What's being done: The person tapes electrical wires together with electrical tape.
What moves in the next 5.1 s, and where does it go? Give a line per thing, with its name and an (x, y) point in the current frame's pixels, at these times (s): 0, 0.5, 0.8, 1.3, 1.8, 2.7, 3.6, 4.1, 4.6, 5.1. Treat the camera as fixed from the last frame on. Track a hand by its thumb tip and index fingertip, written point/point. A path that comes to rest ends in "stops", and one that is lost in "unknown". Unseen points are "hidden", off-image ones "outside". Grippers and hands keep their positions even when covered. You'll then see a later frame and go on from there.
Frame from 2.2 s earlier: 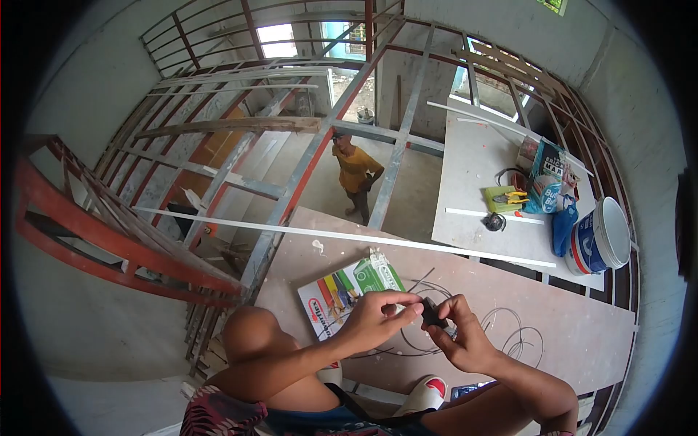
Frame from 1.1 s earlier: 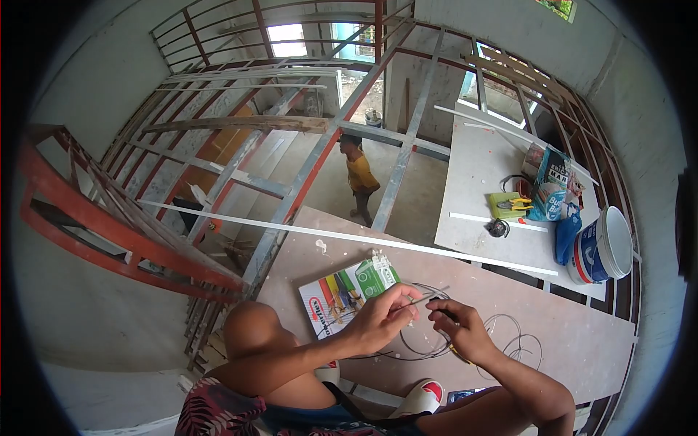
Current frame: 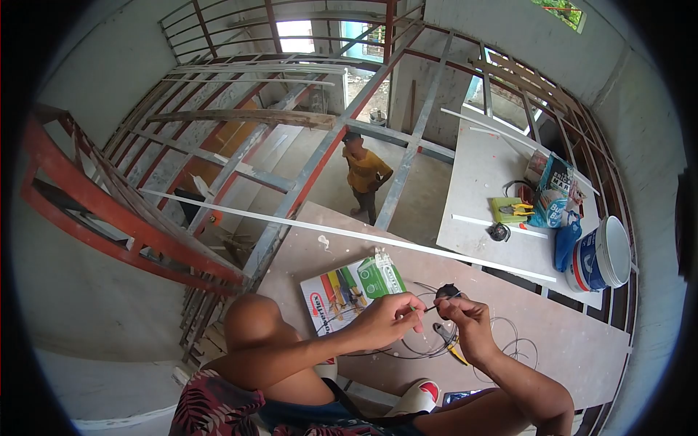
black electrical tape roll: (447, 296) (449, 296) (439, 307) (433, 319) (430, 322) (429, 323) (429, 323) (432, 324) (439, 305) (433, 316)
thin black electrical wire: (426, 311) (426, 312) (406, 304) (402, 305) (403, 308) (408, 301) (405, 304) (409, 296) (408, 297) (405, 302)
right hand: (444, 306)/(436, 307) (446, 303)/(443, 316) (441, 311)/(443, 303) (435, 332)/(445, 320) (432, 336)/(442, 325) (432, 337)/(442, 327) (432, 338)/(443, 327) (432, 336)/(440, 326) (440, 315)/(433, 312) (431, 332)/(427, 329)

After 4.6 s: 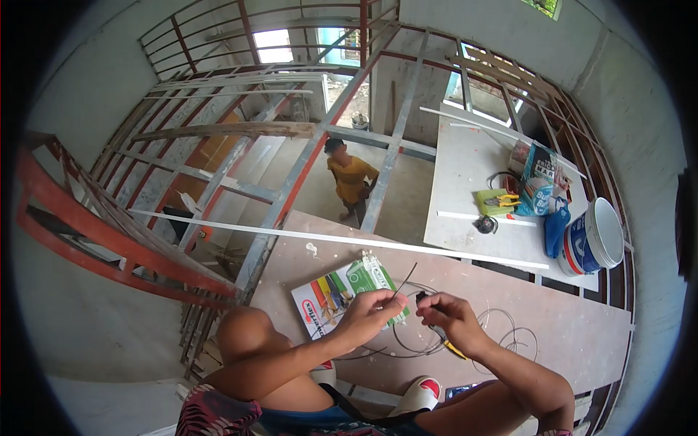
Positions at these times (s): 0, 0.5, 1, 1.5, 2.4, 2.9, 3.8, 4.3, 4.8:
left hand: (405, 302)/(406, 303) (406, 309)/(407, 304) (402, 307)/(402, 308) (404, 301)/(406, 309) (399, 300)/(406, 294) (403, 305)/(402, 288) (400, 306)/(403, 300) (401, 308)/(404, 292) (401, 302)/(407, 298)
right hand: (426, 311)/(419, 309) (419, 329)/(414, 326) (418, 332)/(410, 329) (421, 329)/(412, 324) (428, 313)/(435, 305) (423, 316)/(434, 310) (424, 318)/(436, 312) (421, 322)/(435, 315) (421, 325)/(430, 311)

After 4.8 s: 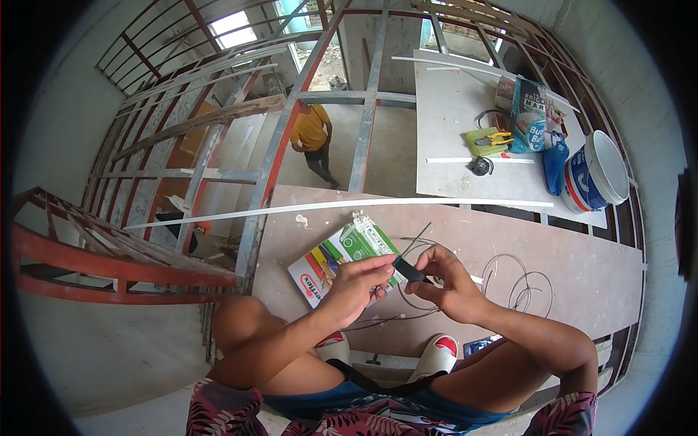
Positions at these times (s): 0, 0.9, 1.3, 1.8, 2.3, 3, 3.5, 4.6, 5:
black electrical tape roll: (410, 271) (405, 279) (402, 280) (407, 279) (403, 272) (398, 267) (393, 260) (482, 238) (500, 233)
thin black electrical wire: (394, 263) (393, 267) (392, 269) (393, 272) (394, 277) (388, 256) (383, 249) (378, 275) (376, 285)
left hand: (389, 266)/(397, 259) (391, 268)/(396, 273) (388, 267)/(397, 270) (389, 272)/(394, 265) (387, 277)/(367, 265) (383, 261)/(387, 251) (387, 244)/(387, 247) (336, 226)/(337, 230) (370, 249)/(373, 256)
right hand: (414, 290)/(422, 272) (407, 294)/(408, 269) (396, 297)/(399, 278) (406, 291)/(401, 282) (407, 274)/(408, 258) (401, 286)/(399, 275) (385, 272)/(390, 251) (355, 344)/(334, 324) (493, 245)/(499, 233)

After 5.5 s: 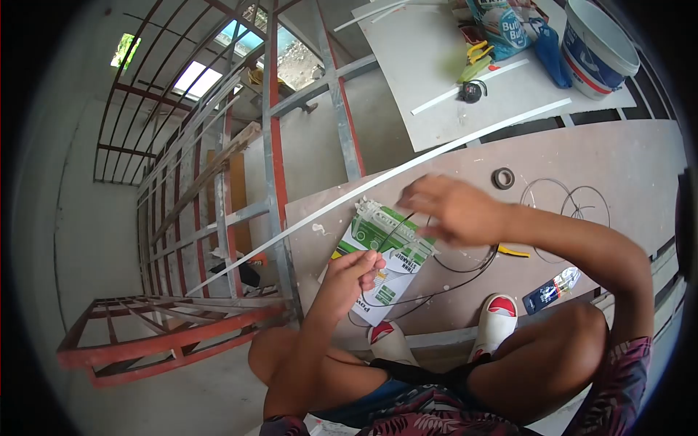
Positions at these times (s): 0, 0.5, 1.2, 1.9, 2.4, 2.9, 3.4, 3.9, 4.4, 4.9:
black electrical tape roll: (503, 178) (503, 178) (503, 178) (491, 175) (366, 252) (375, 254) (377, 257) (376, 265) (340, 243) (365, 245)
thin black electrical wire: (381, 249) (367, 262) (378, 262) (350, 250) (363, 249) (361, 253) (363, 251) (367, 251) (359, 252) (357, 258)
left hand: (370, 252)/(380, 258) (373, 266)/(365, 256) (374, 269)/(376, 275) (343, 257)/(351, 249) (358, 257)/(356, 242) (358, 258)/(356, 236) (363, 259)/(363, 241) (364, 255)/(369, 245) (355, 252)/(335, 245) (351, 250)/(335, 253)
right hand: (423, 232)/(407, 209) (392, 252)/(385, 252) (401, 259)/(399, 258) (494, 186)/(495, 179) (382, 265)/(373, 262) (387, 268)/(380, 264) (391, 269)/(385, 265) (389, 278)/(397, 262) (384, 264)/(386, 251) (390, 274)/(385, 269)

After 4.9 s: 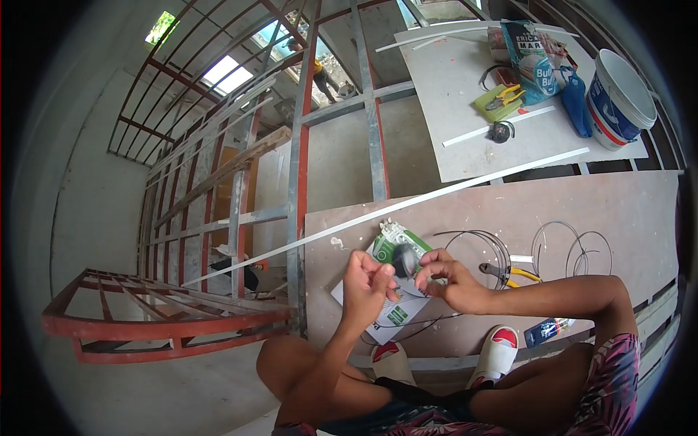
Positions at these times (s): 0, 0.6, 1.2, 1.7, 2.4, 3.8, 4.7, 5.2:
black electrical tape roll: (405, 262) (410, 265) (389, 255) (395, 259) (395, 266) (450, 268) (508, 221) (508, 220)
thin black electrical wire: (396, 274) (398, 268) (395, 271) (383, 261) (383, 257) (413, 273) (399, 266) (417, 277)
left hand: (391, 265)/(375, 266) (396, 267)/(379, 265) (391, 271)/(376, 278) (382, 262)/(382, 242) (384, 256)/(384, 256) (400, 275)/(408, 286) (396, 271)/(409, 276) (410, 279)/(419, 278)
right hand: (422, 292)/(418, 287) (417, 286)/(417, 259) (412, 279)/(410, 255) (418, 264)/(422, 244) (386, 278)/(385, 262) (450, 278)/(442, 259) (501, 231)/(506, 218) (435, 275)/(428, 262)

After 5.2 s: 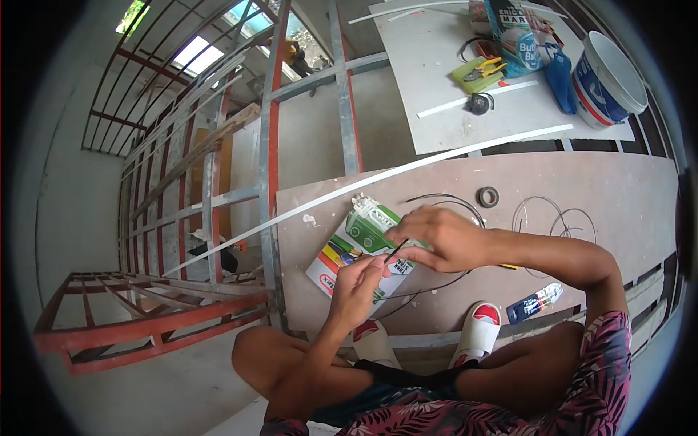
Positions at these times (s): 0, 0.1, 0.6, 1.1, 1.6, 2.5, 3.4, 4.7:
black electrical tape roll: (487, 197) (487, 197) (487, 197) (487, 197) (487, 197) (395, 265) (389, 261) (398, 276)
thin black electrical wire: (388, 258) (391, 262) (395, 270) (374, 247) (370, 250) (379, 263) (377, 258) (386, 260)
left hand: (381, 261)/(391, 258) (388, 267)/(393, 258) (391, 271)/(392, 275) (374, 255)/(390, 257) (368, 257)/(380, 249) (383, 270)/(377, 254) (375, 262)/(367, 245) (379, 261)/(387, 267)
right hand: (407, 256)/(399, 243) (403, 261)/(401, 255) (407, 278)/(407, 269) (451, 177)/(451, 167) (492, 211)/(492, 203) (408, 281)/(407, 273) (398, 266)/(395, 270) (405, 283)/(408, 265)

